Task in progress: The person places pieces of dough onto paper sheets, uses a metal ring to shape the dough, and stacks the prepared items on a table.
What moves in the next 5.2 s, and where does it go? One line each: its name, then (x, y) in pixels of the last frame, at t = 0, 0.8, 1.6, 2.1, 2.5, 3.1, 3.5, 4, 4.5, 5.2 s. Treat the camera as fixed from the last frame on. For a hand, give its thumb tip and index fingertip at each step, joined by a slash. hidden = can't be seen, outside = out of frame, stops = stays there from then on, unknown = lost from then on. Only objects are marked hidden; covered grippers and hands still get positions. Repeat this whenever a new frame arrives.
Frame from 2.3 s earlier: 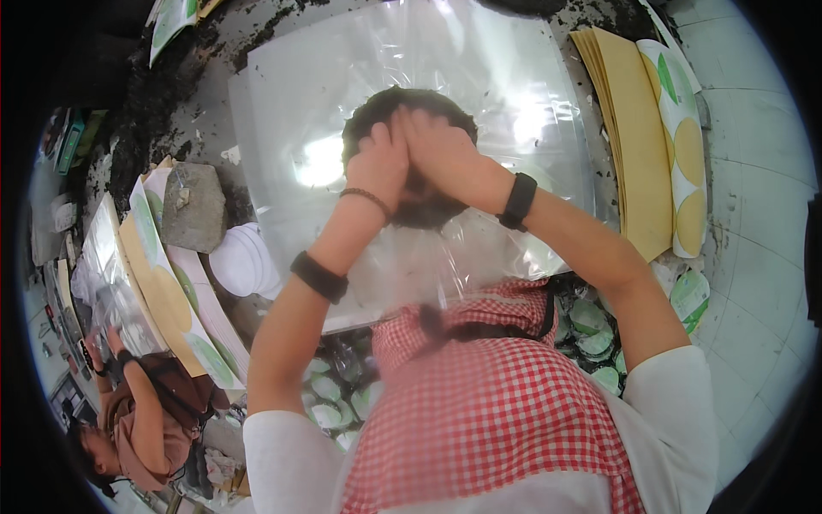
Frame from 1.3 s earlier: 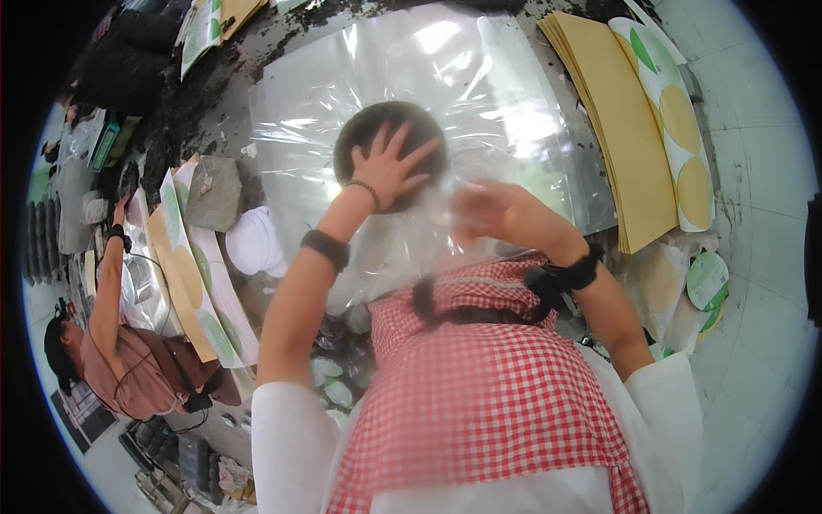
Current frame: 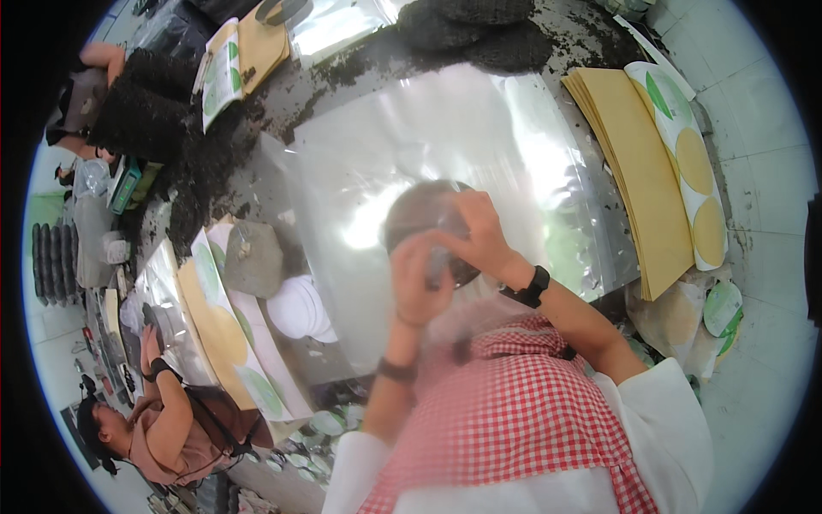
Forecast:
metal ring mold: (434, 234) (434, 234) (434, 234) (434, 234) (434, 234) (434, 234) (433, 239) (476, 244) (534, 201) (506, 194)
round green and white sticker: (664, 94) (664, 94) (664, 95) (703, 89) (440, 234) (436, 239) (432, 236) (456, 244) hidden hidden
clear plastic wrapping sheet: hidden hidden hidden hidden hidden hidden hidden hidden (457, 253) (431, 256)
left hand: (435, 262)/(419, 241) (441, 232)/(442, 200) unknown
right hand: (430, 244)/(438, 203) (449, 260)/(454, 240) (646, 107)/(651, 99) (706, 84)/(710, 84) (483, 253)/(453, 243) (419, 240)/(411, 204) (425, 302)/(413, 281) (530, 212)/(534, 207) (517, 257)/(520, 240) (506, 244)/(503, 232)

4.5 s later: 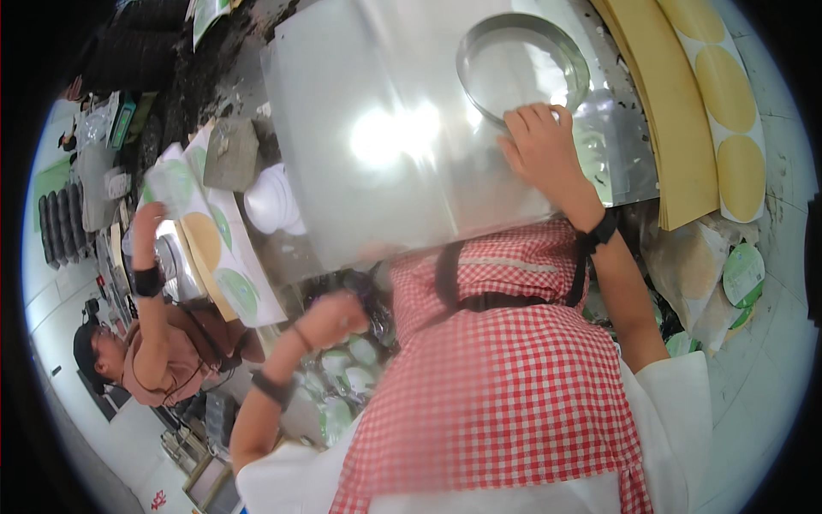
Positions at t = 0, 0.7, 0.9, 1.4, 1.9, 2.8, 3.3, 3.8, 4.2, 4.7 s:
metal ring mold: (523, 73) (491, 66) (493, 65) (497, 72) (439, 126) (414, 106) stops
clear plastic wrapping sheet: (430, 128) (410, 141) (413, 142) (414, 143) (420, 147) (429, 105) stops
round purple label with white back: hidden hidden hidden (263, 213) (263, 213) (263, 206) (221, 234) (362, 48) hidden hidden
dark round seaweed cake: hidden hidden hidden hidden hidden hidden outside outside (389, 76) (412, 89)
left hand: (361, 321)/(358, 316) (388, 247)/(381, 239) (388, 241)/(378, 236) (392, 238)/(391, 231) (367, 206)/(371, 197) (279, 211)/(267, 210) (211, 240)/(212, 239) (392, 114)/(407, 81) (384, 116)/(349, 69) (425, 125)/(394, 57)
right hand: (503, 137)/(507, 118) (491, 123)/(487, 108) (490, 122)/(487, 107) (500, 130)/(496, 115) (505, 192)/(501, 180) (540, 189)/(519, 144) outside outside (442, 125)/(412, 90) (437, 106)/(404, 54)

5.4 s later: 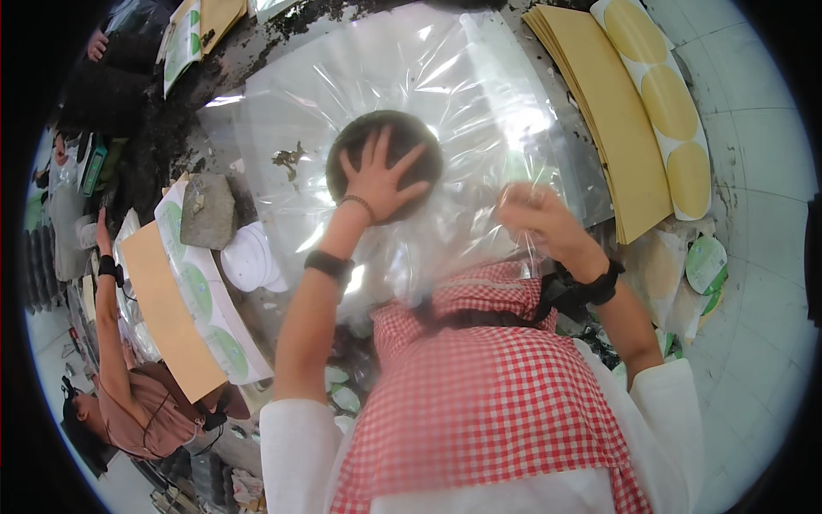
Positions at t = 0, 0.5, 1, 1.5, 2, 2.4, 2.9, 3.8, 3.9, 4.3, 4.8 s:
clear plastic wrapping sheet: (392, 167) (360, 175) (394, 150) (385, 160) (389, 167) (375, 171) (360, 171) (383, 173) (386, 171) hidden hidden
yellow-backed sheet of green stickers: hidden hidden hidden (608, 120) (608, 120) (608, 120) (669, 110) stops
round green and white sticker: hidden hidden hidden hidden hidden hidden (694, 173) (741, 209) (665, 138) (397, 156) (391, 162)
left hand: (420, 188)/(417, 149) (462, 298)/(446, 301) (395, 175)/(387, 167) (362, 162)/(314, 127) (408, 171)/(395, 130) (407, 168)/(404, 132) (398, 165)/(387, 129) (397, 166)/(380, 125) (398, 167)/(382, 129) (431, 195)/(414, 157) (361, 187)/(355, 163)
right hand: (502, 208)/(498, 212) (407, 215)/(390, 204) (443, 195)/(440, 178) (383, 181)/(387, 149) (395, 169)/(394, 163) (698, 143)/(720, 147) (652, 183)/(660, 177) (729, 215)/(723, 208) (636, 181)/(638, 165) (447, 189)/(417, 177) (375, 167)/(372, 128)

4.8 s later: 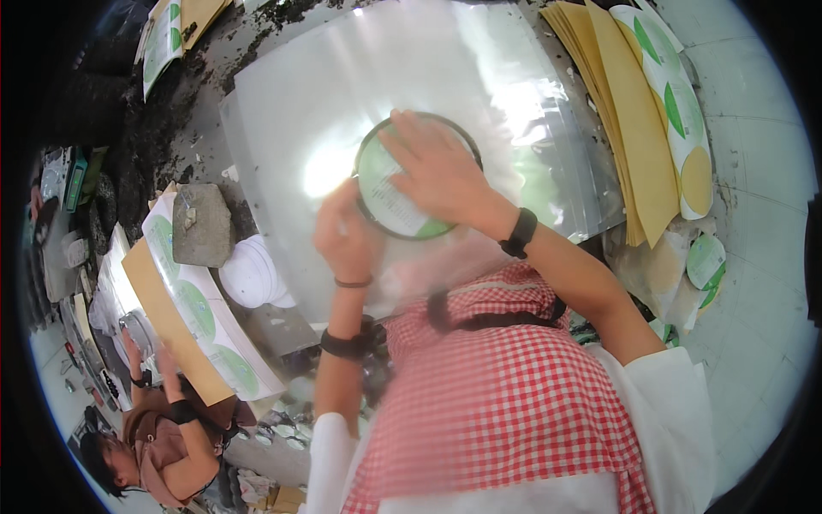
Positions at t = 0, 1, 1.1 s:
metal ring mold: (419, 175) (519, 126) (519, 125)
round green and white sticker: (414, 177) (424, 208) (414, 235)
left hand: (373, 200)/(364, 173) (418, 177)/(418, 140) (401, 212)/(402, 176)
right hand: (390, 179)/(384, 135) (576, 147)/(579, 147) (571, 149)/(576, 145)

